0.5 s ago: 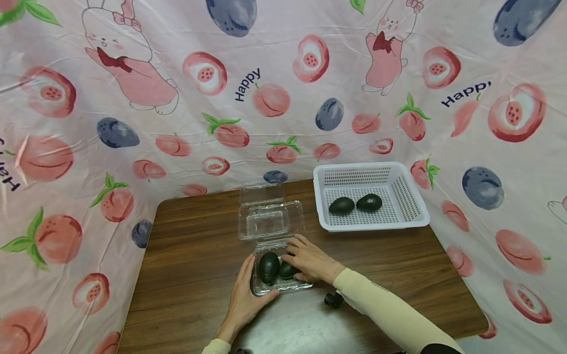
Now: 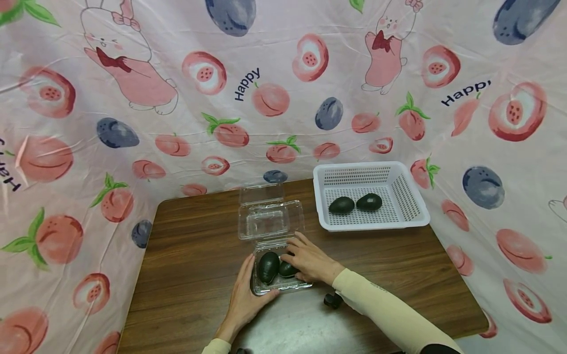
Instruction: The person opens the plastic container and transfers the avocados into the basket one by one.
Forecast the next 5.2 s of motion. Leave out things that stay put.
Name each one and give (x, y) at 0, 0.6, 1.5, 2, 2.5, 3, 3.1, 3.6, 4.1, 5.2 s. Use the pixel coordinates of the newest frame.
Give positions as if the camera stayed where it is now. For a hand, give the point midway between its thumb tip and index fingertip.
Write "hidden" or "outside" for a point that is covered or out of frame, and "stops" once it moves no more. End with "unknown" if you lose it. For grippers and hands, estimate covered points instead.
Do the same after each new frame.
dark green avocado: (288, 268) (289, 266) (291, 256) (293, 252) (299, 247) (318, 233) (322, 231) (340, 216) (356, 209) (375, 205)
right hand: (278, 266) (277, 264) (278, 254) (280, 252) (287, 246) (304, 233) (308, 230) (327, 216) (342, 208) (362, 205)

